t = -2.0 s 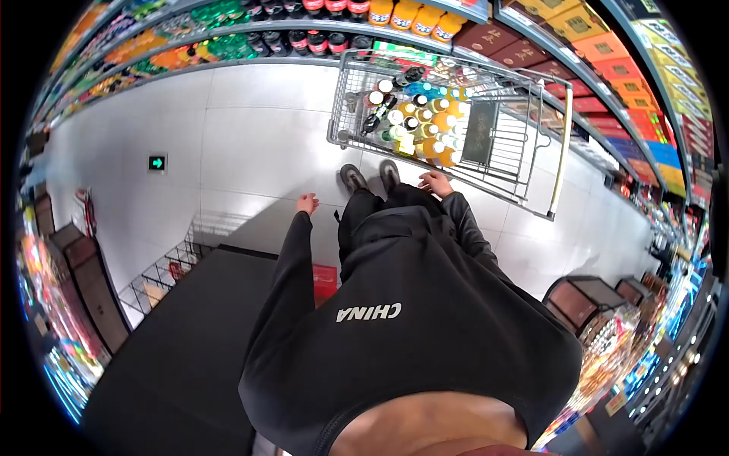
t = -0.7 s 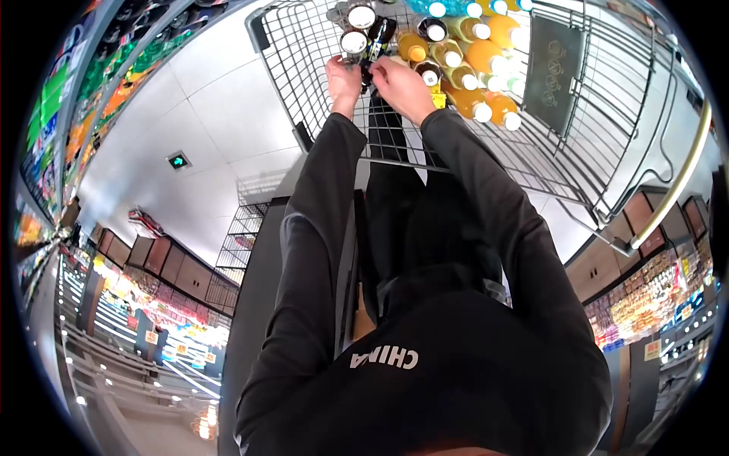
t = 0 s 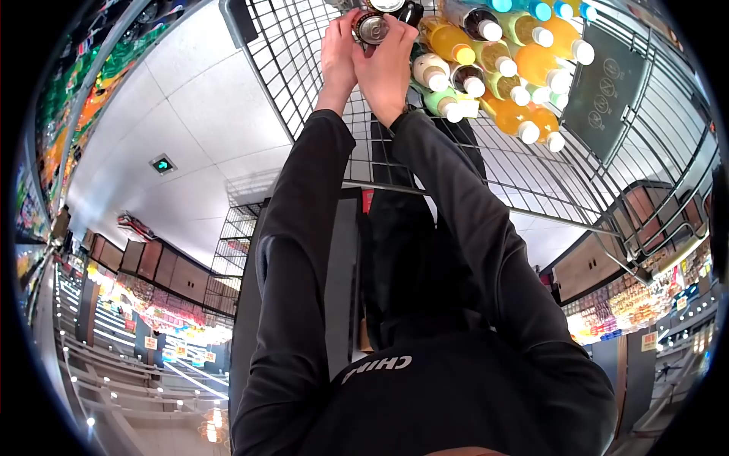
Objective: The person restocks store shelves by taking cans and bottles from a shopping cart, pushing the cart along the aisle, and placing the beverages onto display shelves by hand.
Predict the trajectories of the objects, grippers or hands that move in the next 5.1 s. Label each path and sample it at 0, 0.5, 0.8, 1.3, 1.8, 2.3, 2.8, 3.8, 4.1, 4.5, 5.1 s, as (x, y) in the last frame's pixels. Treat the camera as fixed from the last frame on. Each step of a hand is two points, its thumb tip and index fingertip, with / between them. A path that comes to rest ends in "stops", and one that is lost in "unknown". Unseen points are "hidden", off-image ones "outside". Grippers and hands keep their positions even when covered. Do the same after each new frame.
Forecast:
red drink can: (370, 30) (371, 29) (370, 46) (421, 166) (501, 240) hidden hidden hidden hidden hidden hidden
left hand: (365, 44)/(357, 11) (365, 37)/(363, 10) (367, 52)/(361, 26) (422, 194)/(390, 141) (502, 264)/(466, 197) unknown
right hand: (357, 46)/(388, 19) (358, 39)/(386, 15) (358, 55)/(384, 30) (413, 216)/(442, 157) (510, 292)/(556, 213) unknown

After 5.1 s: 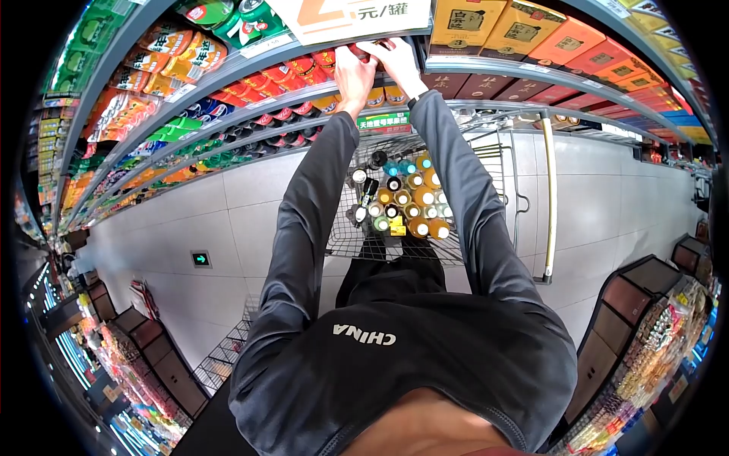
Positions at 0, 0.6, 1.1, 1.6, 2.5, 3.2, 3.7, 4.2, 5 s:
left hand: (376, 51)/(351, 45) (370, 49)/(342, 42) (368, 51)/(344, 46) (365, 50)/(341, 49) (363, 59)/(342, 55) (386, 213)/(382, 207) (370, 227)/(366, 223) (364, 233)/(359, 232) (359, 193)/(347, 182)
right hand: (364, 46)/(366, 37) (357, 43)/(363, 36) (358, 36)/(363, 31) (357, 39)/(361, 32) (353, 56)/(357, 37) (379, 210)/(384, 204) (381, 233)/(383, 234) (377, 241)/(378, 241) (361, 187)/(365, 170)

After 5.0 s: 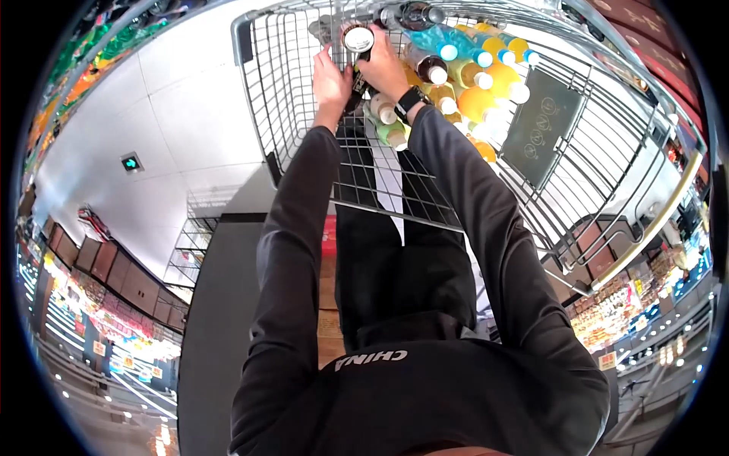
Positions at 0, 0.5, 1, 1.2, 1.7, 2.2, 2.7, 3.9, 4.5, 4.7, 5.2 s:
red drink can: (358, 40) (355, 37) (364, 79) (377, 121) (567, 74) hidden hidden hidden hidden hidden hidden
left hand: (349, 65)/(329, 45) (353, 48)/(347, 19) (372, 98)/(349, 62) (410, 159)/(374, 100) (545, 142)/(519, 22) unknown
right hand: (360, 58)/(371, 28) (350, 50)/(361, 22) (360, 107)/(374, 58) (378, 158)/(393, 92) (595, 199)/(631, 65) unknown

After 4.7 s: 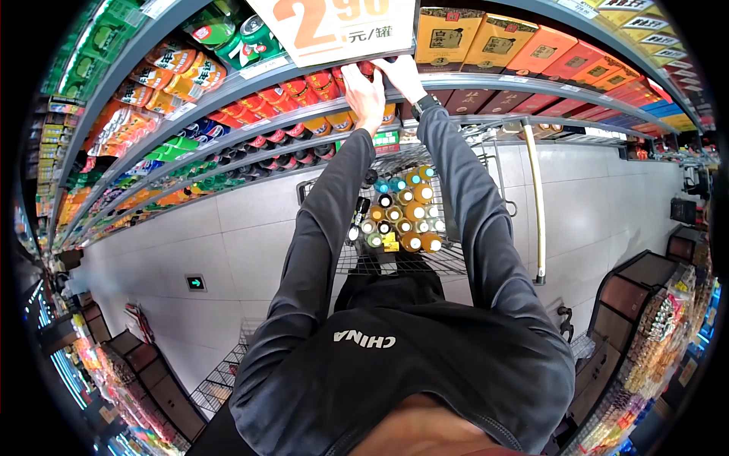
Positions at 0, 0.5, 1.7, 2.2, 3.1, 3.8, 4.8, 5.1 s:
left hand: (376, 70)/(355, 61) (374, 72)/(353, 63) (373, 258)/(373, 256) (371, 260)/(374, 260) (379, 286)/(381, 286) (478, 304)/(479, 306) (519, 246)/(516, 247) (528, 246)/(525, 246)
right hand: (369, 61)/(380, 57) (366, 61)/(377, 55) (417, 249)/(414, 252) (424, 263)/(418, 262) (454, 317)/(450, 316) (488, 347)/(483, 345) (556, 287)/(552, 286) (585, 252)/(581, 251)

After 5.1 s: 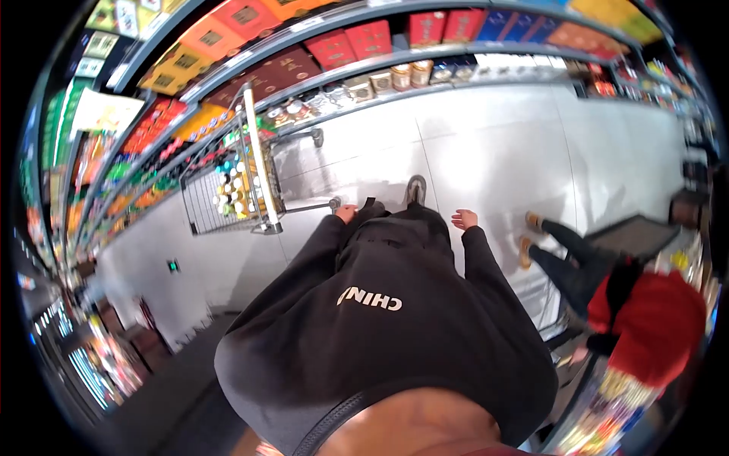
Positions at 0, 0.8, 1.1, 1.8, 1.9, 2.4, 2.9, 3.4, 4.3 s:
left hand: (355, 205)/(357, 205) (359, 184)/(364, 184) (348, 154)/(352, 152) (257, 160)/(252, 161) (258, 170)/(250, 172) (262, 197)/(261, 196) (257, 206)/(261, 205) (249, 209)/(252, 208) (223, 214)/(226, 213)
right hand: (458, 209)/(454, 209) (416, 150)/(413, 154) (409, 109)/(407, 113) (271, 91)/(268, 90) (253, 89)/(246, 85) (241, 98)/(241, 97) (239, 104)/(242, 102) (228, 110)/(231, 108) (207, 121)/(210, 120)

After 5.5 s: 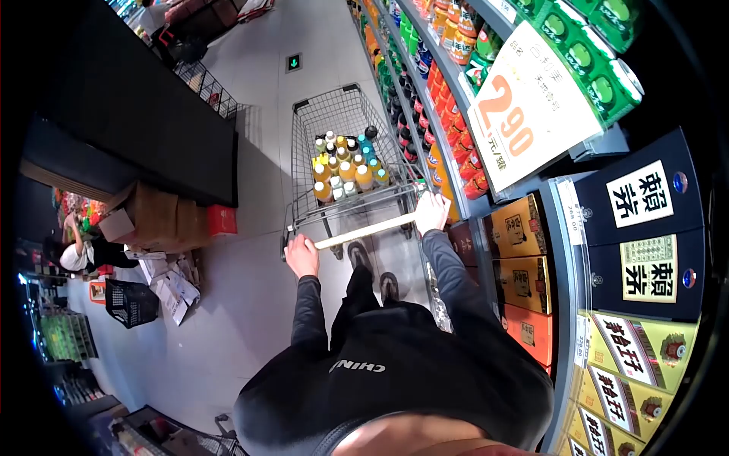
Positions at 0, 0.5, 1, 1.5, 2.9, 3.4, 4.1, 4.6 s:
left hand: (306, 240)/(307, 244) (287, 202)/(288, 205) (272, 163)/(274, 165) (264, 136)/(266, 137) (265, 81)/(267, 82) (266, 74)/(268, 75) stops
right hand: (422, 199)/(423, 201) (398, 165)/(400, 167) (375, 129)/(377, 133) (362, 103)/(363, 106) (347, 56)/(349, 59) stops

